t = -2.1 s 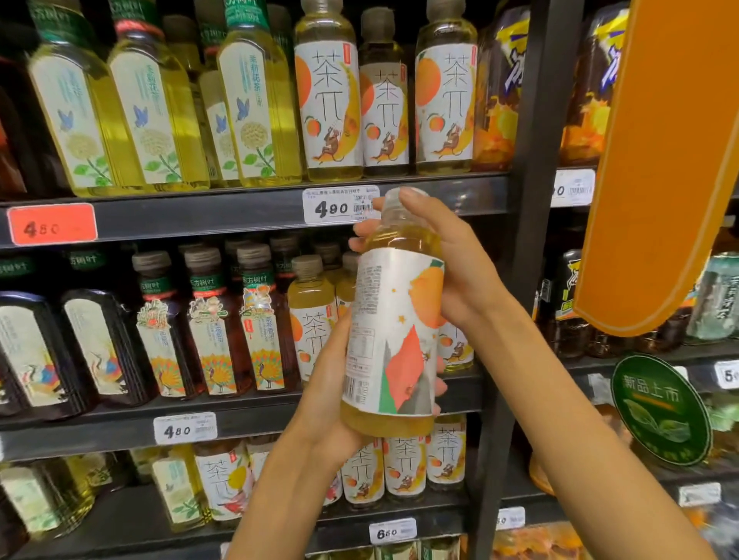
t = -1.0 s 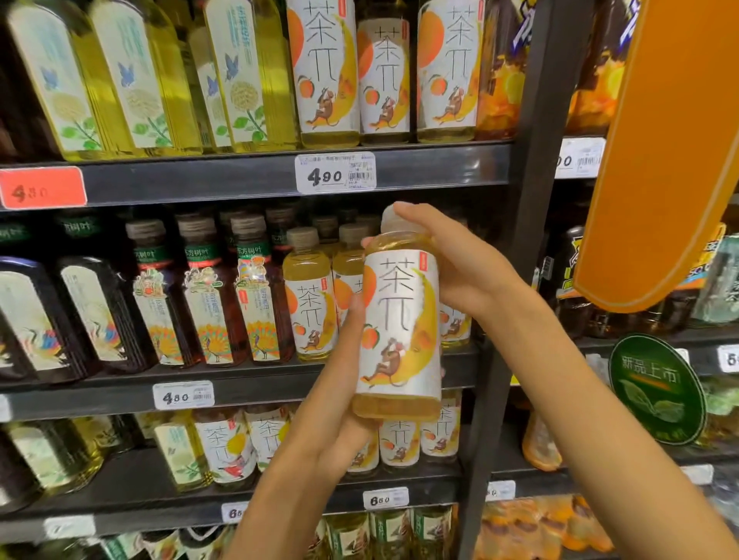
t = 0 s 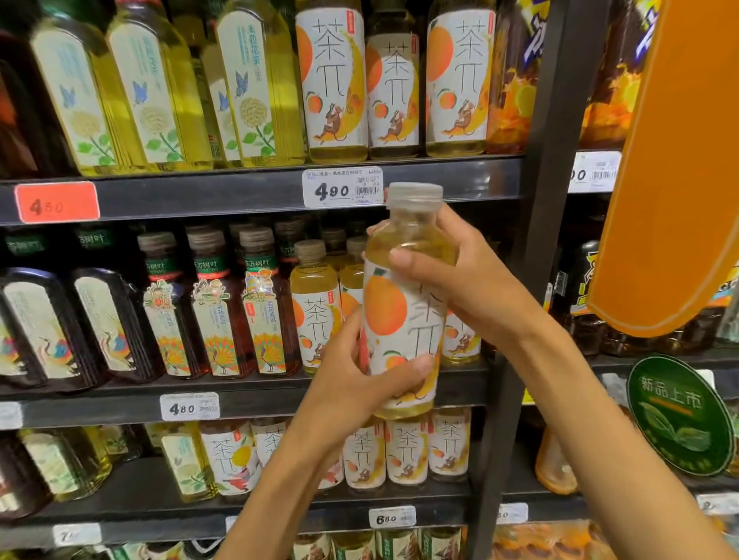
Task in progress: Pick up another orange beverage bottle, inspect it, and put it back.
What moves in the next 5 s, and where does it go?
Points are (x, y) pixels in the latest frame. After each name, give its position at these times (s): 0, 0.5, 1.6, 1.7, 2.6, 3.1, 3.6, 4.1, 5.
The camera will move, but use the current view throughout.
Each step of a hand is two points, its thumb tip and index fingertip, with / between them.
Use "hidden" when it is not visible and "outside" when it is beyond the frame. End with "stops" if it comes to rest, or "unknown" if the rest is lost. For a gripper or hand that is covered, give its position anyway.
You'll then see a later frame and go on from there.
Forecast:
orange tea bottle with white peach label: (404, 303) (418, 216) (400, 64) (399, 68) (400, 76) stops
orange tea bottle with white peach label: (458, 67) (458, 67) (458, 67) (458, 67) (462, 65) (475, 46) (505, 48) (429, 278) (408, 352)
left hand: (433, 365)/(412, 310) (435, 275)/(393, 195) (411, 92)/(359, 34) (410, 95)/(368, 30) (422, 121)/(400, 34) (432, 137)/(410, 58) (486, 154)/(435, 48) (455, 314)/(453, 267) (368, 331)/(422, 339)
right hand: (383, 255)/(380, 206) (403, 156)/(430, 74) outside outside outside outside outside (430, 110)/(399, 126) (406, 215)/(385, 243)

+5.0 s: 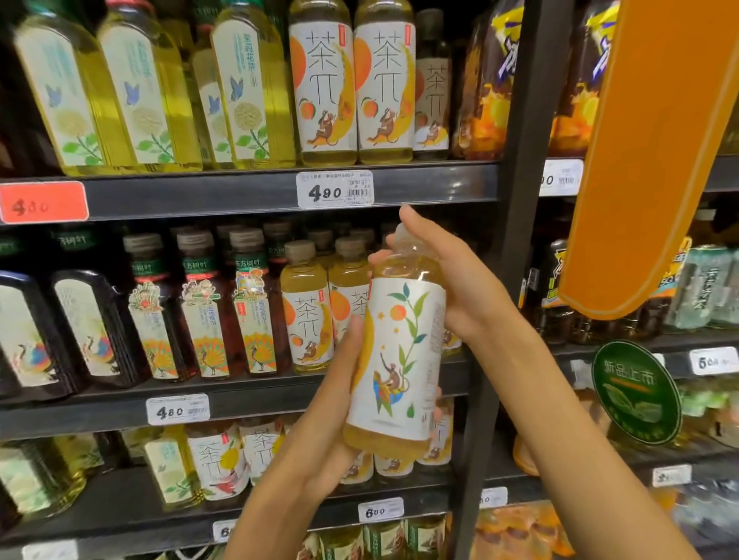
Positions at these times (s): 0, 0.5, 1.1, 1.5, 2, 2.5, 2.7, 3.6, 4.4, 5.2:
orange tea bottle with white peach label: (400, 344) (397, 350) (395, 357) (393, 356) (379, 334) (385, 344) (375, 345) (393, 356) (398, 351) (407, 352)

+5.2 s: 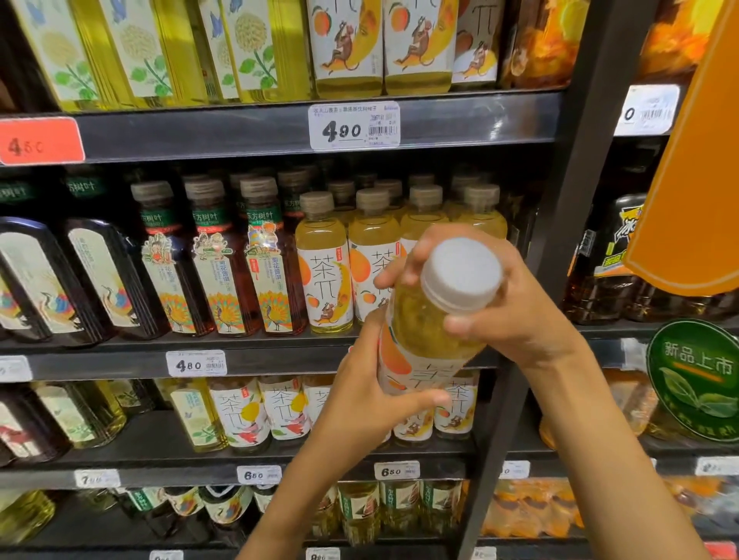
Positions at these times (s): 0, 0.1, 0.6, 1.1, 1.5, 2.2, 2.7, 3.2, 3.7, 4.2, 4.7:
orange tea bottle with white peach label: (430, 321) (425, 326) (424, 338) (386, 330) (412, 320) (422, 323) (430, 325) (435, 282) (454, 184) outside outside
left hand: (461, 394)/(420, 298) (452, 395)/(418, 309) (432, 382)/(432, 347) (382, 333)/(463, 374) (367, 329)/(412, 312) unknown
right hand: (421, 306)/(400, 238) (418, 321)/(397, 256) (427, 217)/(399, 214) (405, 219)/(373, 232) (409, 201)/(391, 211) unknown

